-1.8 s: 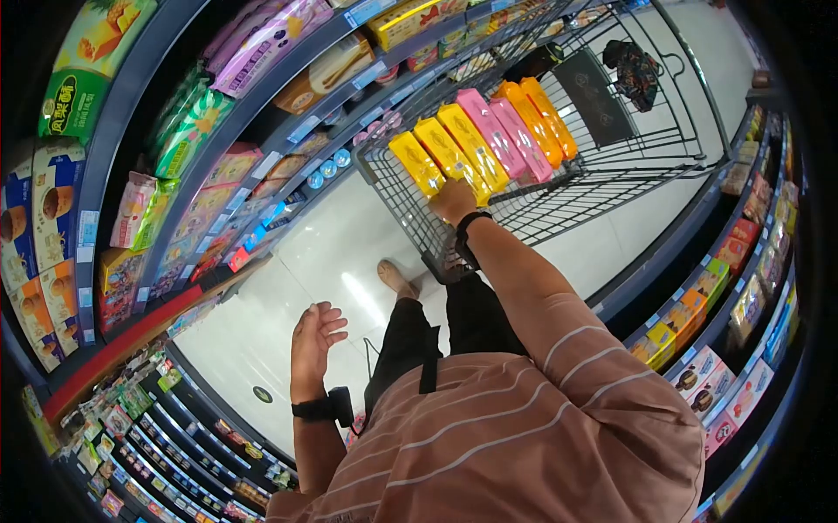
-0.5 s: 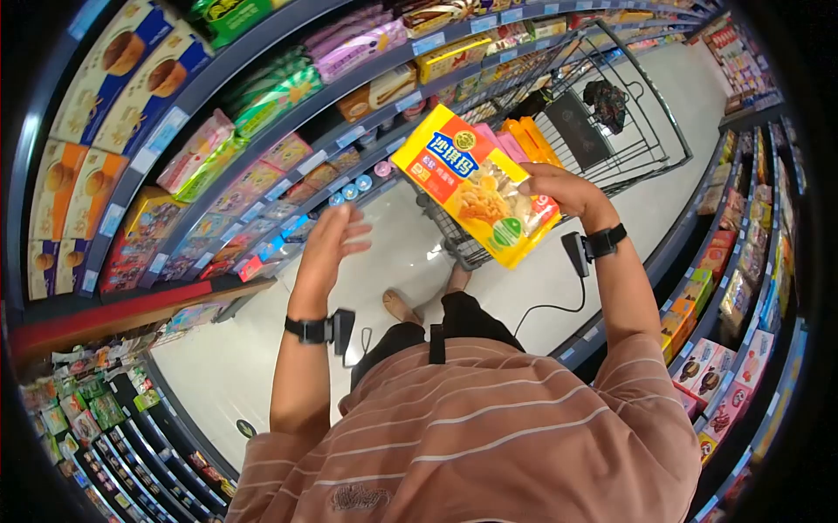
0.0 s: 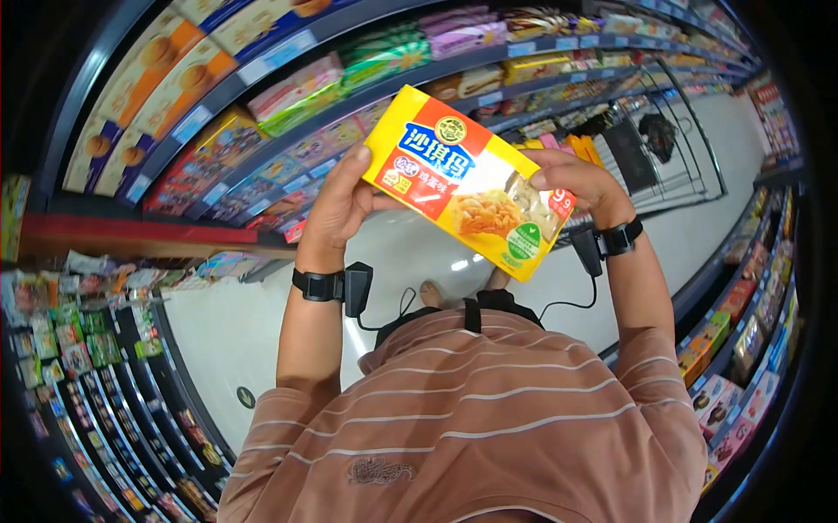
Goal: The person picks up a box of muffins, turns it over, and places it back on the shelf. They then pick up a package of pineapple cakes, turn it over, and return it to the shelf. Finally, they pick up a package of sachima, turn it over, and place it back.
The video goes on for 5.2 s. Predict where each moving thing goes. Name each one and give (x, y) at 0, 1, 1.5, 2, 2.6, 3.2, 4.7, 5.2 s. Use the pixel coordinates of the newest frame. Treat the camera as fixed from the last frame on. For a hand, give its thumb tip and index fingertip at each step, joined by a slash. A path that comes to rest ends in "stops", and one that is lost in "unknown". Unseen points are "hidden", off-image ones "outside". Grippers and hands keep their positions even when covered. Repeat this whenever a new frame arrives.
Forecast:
yellow sachima package: (469, 182) (267, 192) (285, 196) (279, 178) (197, 184) (193, 188) hidden hidden
left hand: (362, 146)/(392, 139) (165, 274)/(190, 235) (176, 303)/(192, 250) (169, 289)/(183, 234) (114, 273)/(130, 233) (109, 255)/(131, 216) unknown
right hand: (532, 176)/(500, 165) (369, 130)/(350, 125) (409, 129)/(379, 121) (405, 105)/(383, 108) (279, 108)/(280, 117) (269, 118)/(267, 127) unknown

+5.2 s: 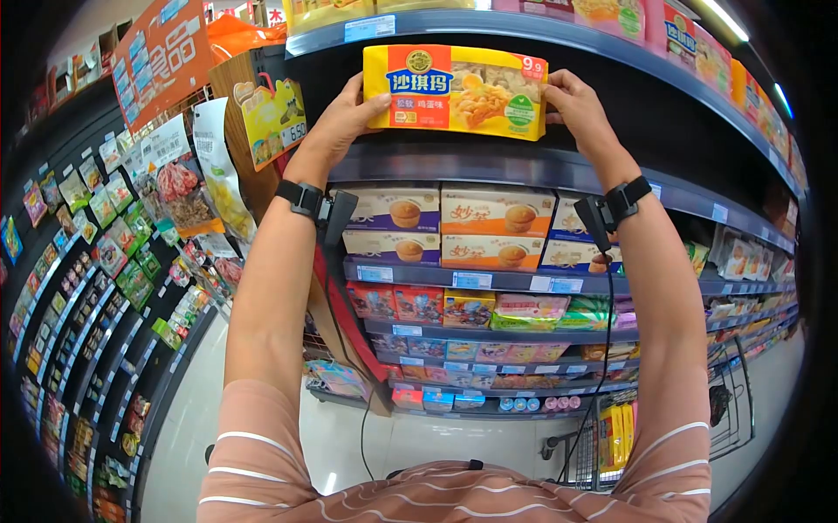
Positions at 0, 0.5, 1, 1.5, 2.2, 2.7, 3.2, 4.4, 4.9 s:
yellow sachima package: (454, 92) (422, 111) (415, 112) (388, 115) stops
left hand: (391, 93)/(382, 76) (365, 114)/(354, 98) (376, 147)/(345, 121) (361, 192)/(342, 166) (395, 314)/(385, 295) (464, 415)/(457, 404) (551, 423)/(543, 408) (586, 431)/(572, 421) (579, 441)/(565, 435)
right hand: (540, 85)/(536, 86) (503, 102)/(496, 99) (495, 99)/(491, 98) (467, 97)/(464, 96) (484, 114)/(485, 102) (538, 413)/(539, 413) (621, 453)/(616, 457) (608, 459)/(613, 460) (611, 454)/(617, 453)

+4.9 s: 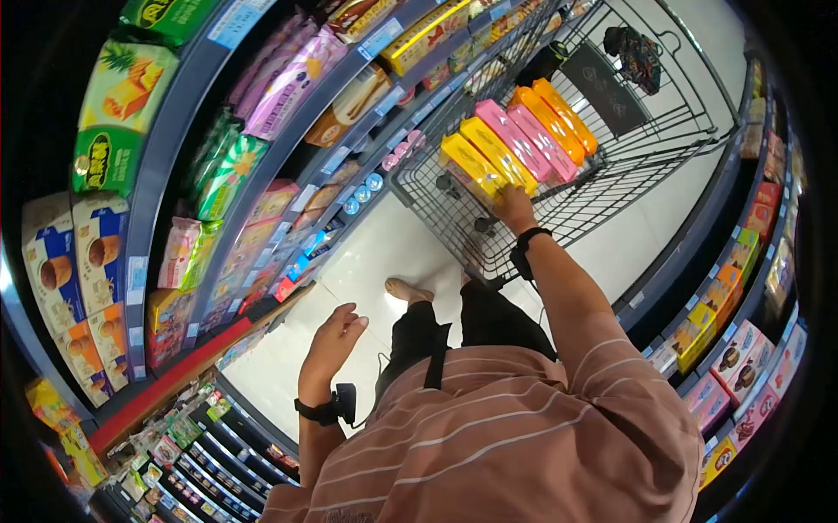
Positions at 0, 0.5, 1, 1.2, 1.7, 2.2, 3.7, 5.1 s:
yellow sachima package: (471, 166) (465, 170) (472, 185) (485, 199) (459, 236) (286, 329) (212, 347) (191, 338)
left hand: (363, 321)/(352, 307) (369, 327)/(358, 314) (373, 325)/(362, 313) (369, 319)/(359, 304) (278, 268)/(304, 236) (161, 365)/(176, 307) (156, 437)/(159, 397) (167, 418)/(150, 378)
right hand: (495, 202)/(506, 192) (484, 203)/(498, 182) (477, 197)/(492, 169) (492, 199)/(505, 186) (528, 277)/(513, 219) (303, 367)/(292, 319) (229, 333)/(213, 300) (200, 344)/(191, 291)

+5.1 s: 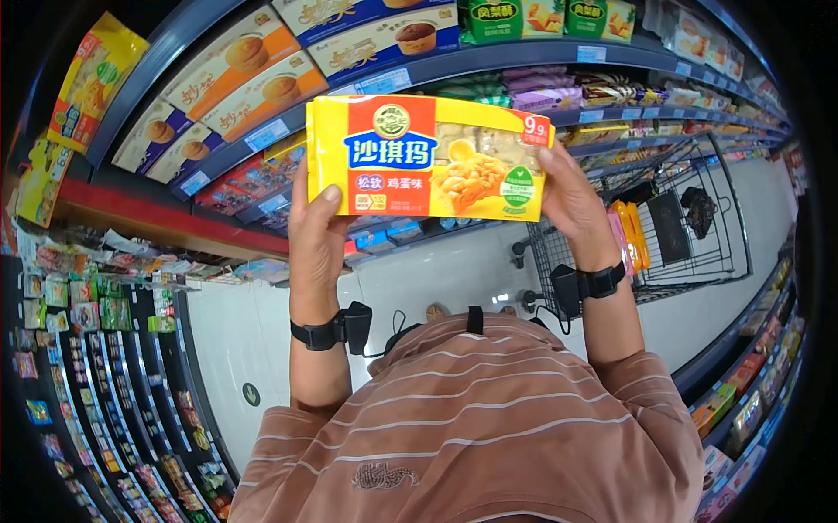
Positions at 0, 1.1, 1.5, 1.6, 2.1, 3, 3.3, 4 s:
yellow sachima package: (428, 158) (342, 185) (372, 175) (386, 174) (406, 178) (393, 167) (445, 171) (472, 188)
left hand: (334, 186)/(320, 151) (259, 217)/(267, 176) (323, 223)/(302, 156) (342, 228)/(316, 153) (365, 231)/(333, 156) (377, 219)/(420, 216) (461, 229)/(502, 239) (403, 204)/(455, 191)
right hand: (542, 147)/(521, 125) (445, 206)/(450, 149) (463, 196)/(445, 167) (467, 201)/(447, 172) (476, 205)/(457, 173) (437, 159)/(412, 94) (479, 114)/(436, 106) (485, 115)/(460, 127)

